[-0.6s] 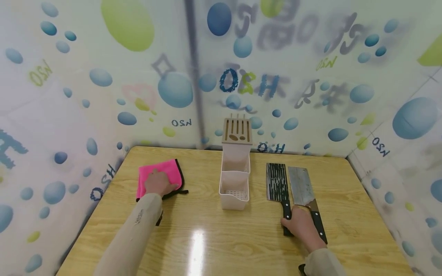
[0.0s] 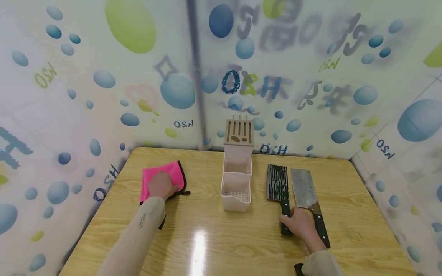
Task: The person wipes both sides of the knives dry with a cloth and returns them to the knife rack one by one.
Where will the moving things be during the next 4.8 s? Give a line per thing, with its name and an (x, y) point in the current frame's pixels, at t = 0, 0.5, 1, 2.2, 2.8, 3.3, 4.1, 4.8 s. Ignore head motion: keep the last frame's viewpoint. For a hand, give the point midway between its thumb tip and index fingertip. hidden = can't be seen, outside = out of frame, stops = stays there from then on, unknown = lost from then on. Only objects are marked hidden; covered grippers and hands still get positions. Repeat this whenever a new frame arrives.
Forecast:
pink cloth with black trim: (164, 175) (165, 177) (166, 177) (174, 175) (183, 163) (193, 148) (205, 140) (212, 132)
black striped cleaver: (279, 190) (277, 185) (275, 183) (272, 176) (274, 159) (269, 142) (257, 146) (237, 151)
left hand: (170, 188) (171, 188) (171, 188) (171, 181) (179, 166) (189, 151) (199, 143) (203, 133)
right hand: (282, 220) (283, 211) (279, 206) (275, 196) (275, 182) (268, 163) (255, 171) (241, 180)

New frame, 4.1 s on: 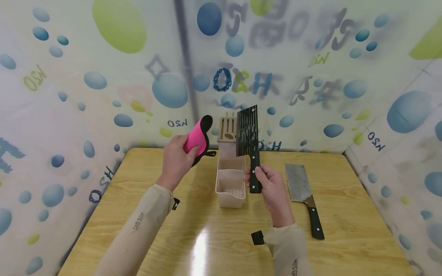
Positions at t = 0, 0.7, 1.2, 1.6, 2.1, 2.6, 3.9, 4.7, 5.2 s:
pink cloth with black trim: (198, 138) (204, 129) (209, 127) (206, 125) (205, 120) (206, 124) (211, 140) (207, 139) (202, 130)
black striped cleaver: (249, 142) (230, 148) (225, 151) (224, 151) (223, 150) (225, 149) (232, 136) (230, 136) (225, 144)
left hand: (192, 141) (196, 131) (203, 127) (208, 127) (206, 121) (211, 123) (224, 145) (218, 144) (211, 133)
right hand: (249, 167) (235, 176) (231, 179) (229, 178) (229, 181) (230, 179) (234, 170) (234, 169) (230, 174)

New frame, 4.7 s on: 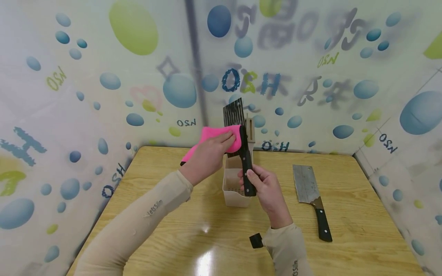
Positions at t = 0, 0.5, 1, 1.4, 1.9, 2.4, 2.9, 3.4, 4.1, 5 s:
pink cloth with black trim: (215, 138) (210, 129) (211, 119) (210, 113) (213, 119) (216, 129) (222, 136) (225, 140) (224, 150) (218, 150)
black striped cleaver: (238, 135) (233, 143) (228, 146) (226, 146) (229, 145) (234, 143) (239, 134) (238, 126) (239, 129) (235, 132)
left hand: (226, 143) (219, 132) (211, 121) (208, 114) (216, 121) (224, 132) (230, 141) (230, 148) (232, 159) (236, 159)
right hand: (241, 168) (237, 173) (234, 176) (233, 178) (234, 175) (235, 173) (237, 170) (235, 169) stops

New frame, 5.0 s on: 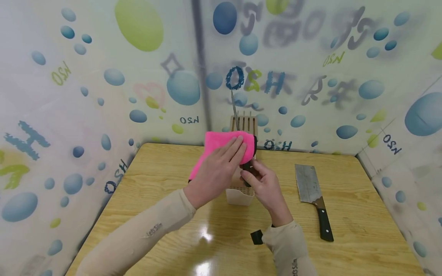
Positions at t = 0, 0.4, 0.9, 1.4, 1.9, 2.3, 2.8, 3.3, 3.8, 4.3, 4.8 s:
pink cloth with black trim: (221, 147) (218, 140) (212, 131) (203, 119) (195, 113) (189, 112) (186, 116) (195, 123) (204, 133) (209, 136) (208, 132)
black striped cleaver: (238, 130) (236, 129) (235, 131) (235, 129) (235, 130) (233, 133) (231, 136) (230, 138) stops
left hand: (240, 157) (232, 145) (224, 133) (214, 122) (204, 116) (197, 113) (203, 119) (213, 131) (223, 141) (228, 147) (227, 144)

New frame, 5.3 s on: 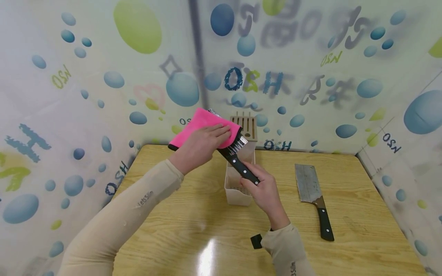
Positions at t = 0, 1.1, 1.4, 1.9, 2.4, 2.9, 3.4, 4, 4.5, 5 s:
pink cloth with black trim: (203, 128) (190, 119) (192, 120) (198, 125) (205, 133) (208, 137) (213, 144) (217, 152) (219, 152) (217, 145)
black striped cleaver: (229, 143) (227, 142) (229, 142) (231, 141) (231, 138) (230, 137) (230, 134) stops
left hand: (219, 137) (200, 123) (203, 124) (212, 131) (221, 139) (226, 145) (231, 152) (235, 162) (237, 164) (229, 153)

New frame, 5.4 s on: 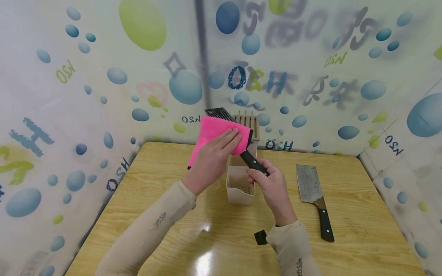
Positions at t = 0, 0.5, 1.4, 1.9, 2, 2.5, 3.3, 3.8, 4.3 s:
pink cloth with black trim: (218, 136) (219, 127) (233, 137) (239, 141) (239, 141) (234, 137) (226, 128) (217, 121) (213, 115)
black striped cleaver: (233, 134) (239, 140) (244, 140) (243, 136) (243, 136) (239, 138) (235, 142) stops
left hand: (230, 142) (231, 133) (244, 147) (252, 157) (251, 156) (245, 150) (238, 137) (224, 126) (218, 118)

